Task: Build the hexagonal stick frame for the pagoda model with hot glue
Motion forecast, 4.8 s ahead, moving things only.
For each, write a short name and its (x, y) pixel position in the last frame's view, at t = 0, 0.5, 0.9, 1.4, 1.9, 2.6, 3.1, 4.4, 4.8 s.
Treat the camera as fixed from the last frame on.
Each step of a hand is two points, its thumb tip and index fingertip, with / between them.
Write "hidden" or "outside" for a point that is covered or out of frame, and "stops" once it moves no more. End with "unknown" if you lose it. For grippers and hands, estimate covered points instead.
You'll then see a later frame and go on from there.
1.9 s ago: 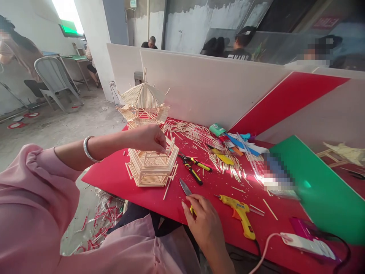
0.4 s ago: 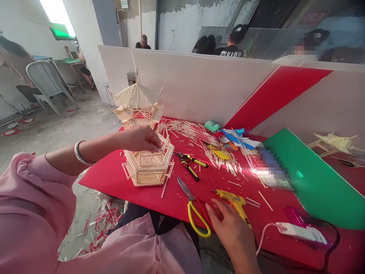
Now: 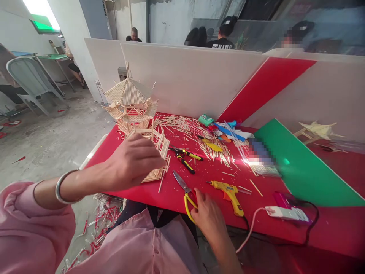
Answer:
yellow and red handled scissors: (188, 195) (204, 212) (195, 214) (194, 216) (193, 214) (194, 216) (196, 218) (192, 219) (191, 219)
short wooden stick: (166, 164) (179, 186) (179, 187) (179, 187) (178, 187) (178, 189) stops
left hand: (159, 167)/(167, 171) (180, 185)/(181, 190) (180, 185)/(185, 193) (181, 185)/(181, 196) (180, 185)/(179, 191) (181, 187)/(180, 195) (182, 189)/(183, 197) (182, 188)/(182, 195) (182, 188)/(179, 196)
right hand: (199, 206)/(195, 188) (195, 208)/(200, 188) (189, 211)/(188, 194) (187, 212)/(186, 198) (187, 210)/(186, 199) (187, 211)/(188, 202) (189, 211)/(190, 204) (186, 215)/(186, 203) (185, 215)/(185, 204)

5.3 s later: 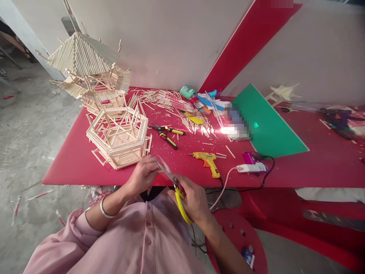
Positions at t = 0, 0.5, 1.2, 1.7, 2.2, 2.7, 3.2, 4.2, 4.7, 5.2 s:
yellow and red handled scissors: (177, 190) (178, 190) (177, 189) (176, 189) (174, 188) (173, 188) (173, 187) (175, 189) (173, 175) (168, 177)
short wooden stick: (161, 169) (162, 170) (161, 170) (160, 169) (158, 169) (159, 168) (159, 168) (160, 169) (163, 171) (129, 134)
left hand: (165, 168)/(165, 175) (166, 168)/(164, 175) (166, 170)/(165, 175) (166, 168)/(164, 173) (166, 167)/(163, 170) (165, 166)/(163, 170) (165, 166)/(162, 170) (165, 168)/(162, 174) (167, 170)/(166, 173) (131, 139)/(129, 140)
right hand: (172, 187)/(172, 177) (172, 187)/(172, 178) (172, 186)/(172, 177) (172, 186)/(171, 179) (170, 185)/(170, 177) (169, 186)/(169, 176) (169, 184)/(169, 177) (169, 187)/(170, 177) (175, 175)/(178, 165) (213, 168)/(214, 167)

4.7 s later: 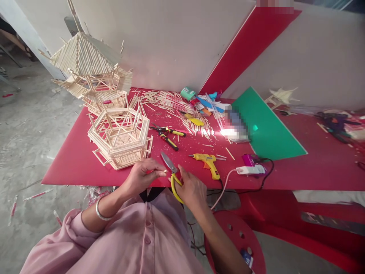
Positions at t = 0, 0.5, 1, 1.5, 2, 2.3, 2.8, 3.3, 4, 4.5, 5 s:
yellow and red handled scissors: (175, 176) (151, 189) stops
yellow hot glue gun: (208, 163) (207, 162) (206, 161) (206, 161) (206, 162) (201, 154) (119, 137) (103, 138) (95, 143) (94, 144) (98, 144)
short wooden stick: (164, 172) (133, 135) (130, 119) (131, 124) (130, 123) (124, 120) (106, 122) (109, 126) (110, 127) stops
left hand: (169, 171)/(167, 174) (134, 140)/(132, 141) (129, 124)/(123, 127) (128, 127)/(121, 130) (125, 128)/(126, 132) (122, 122)/(122, 126) (108, 111)/(107, 111) (113, 114)/(112, 116) (115, 116)/(115, 117) stops
right hand: (175, 176)/(179, 166) (213, 169)/(214, 168) (212, 168)/(213, 168) (211, 167)/(212, 169) (211, 166)/(211, 164) (199, 164)/(200, 159) (141, 143)/(152, 135) (139, 143)/(146, 131) (137, 142)/(142, 133) stops

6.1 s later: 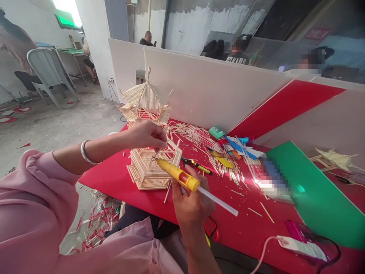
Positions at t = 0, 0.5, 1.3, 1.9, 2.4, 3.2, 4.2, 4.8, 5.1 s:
yellow hot glue gun: (181, 177) (192, 178) (209, 171) (210, 171) (210, 170) (211, 173) (228, 183) (231, 208) (235, 211)
short wooden stick: (160, 152) (168, 153) (175, 155) (176, 156) (176, 157) (176, 160) (172, 157) stops
left hand: (166, 146)/(164, 147) (168, 151)/(166, 153) (166, 156)/(167, 160) (166, 157)/(167, 160) (167, 157)/(167, 159) (167, 157)/(168, 160) (166, 156)/(170, 158) (167, 157)/(167, 159) (171, 157)/(170, 159)
right hand: (177, 172)/(185, 167) (182, 176)/(195, 173) (200, 172)/(213, 173) (204, 174)/(211, 177) (204, 175)/(210, 178) (202, 176)/(210, 183) (216, 184)/(224, 190) (225, 208)/(234, 212) (190, 173)/(187, 170)

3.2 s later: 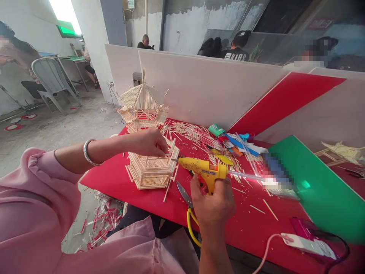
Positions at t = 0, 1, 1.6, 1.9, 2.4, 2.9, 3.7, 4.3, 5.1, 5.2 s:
yellow hot glue gun: (205, 170) (223, 179) (231, 205) (233, 208) stops
short wooden stick: (172, 158) (167, 156) (167, 155) (168, 155) (166, 155) (167, 154) (168, 153) (170, 156) (172, 142) (171, 141)
left hand: (162, 155)/(164, 158) (161, 155)/(166, 156) (163, 156)/(163, 157) (166, 155)/(165, 157) (164, 154)/(165, 158) (163, 154)/(165, 156) (164, 153)/(166, 157) (166, 154)/(166, 158) (167, 145)/(166, 146) (166, 144)/(166, 146)
right hand: (198, 173)/(205, 180) (212, 180)/(221, 187) (225, 206)/(235, 210) (186, 171)/(183, 167) (168, 156)/(166, 154) (169, 155)/(167, 155) (169, 156)/(167, 155) (172, 160)/(171, 153) (177, 145)/(181, 160) (175, 144)/(182, 159)

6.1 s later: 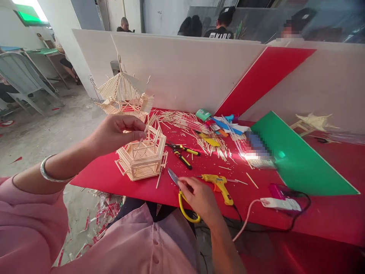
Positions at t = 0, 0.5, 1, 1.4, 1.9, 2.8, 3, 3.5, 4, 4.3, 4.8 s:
yellow and red handled scissors: (183, 194) (187, 198) (186, 196) (186, 195) (184, 193) (183, 192) (183, 195) (190, 187) (192, 201) stops
short wooden stick: (147, 131) (167, 174) (178, 181) (178, 181) (176, 180) (176, 182) (174, 180) stops
left hand: (146, 134)/(145, 134) (173, 175)/(168, 172) (183, 178)/(178, 178) (182, 178)/(179, 178) (180, 177)/(179, 179) (180, 181)/(178, 183) (178, 179)/(176, 181) (177, 177)/(175, 179) (179, 178)/(178, 181) (178, 179)/(180, 183) (177, 180)/(180, 185)
right hand: (179, 181)/(177, 180) (198, 194)/(197, 190) (191, 206)/(190, 195) (189, 197)/(191, 193) (189, 200)/(189, 189) (192, 208)/(188, 191) (195, 209)/(187, 188) (189, 197)/(189, 180) (184, 200)/(187, 187) stops

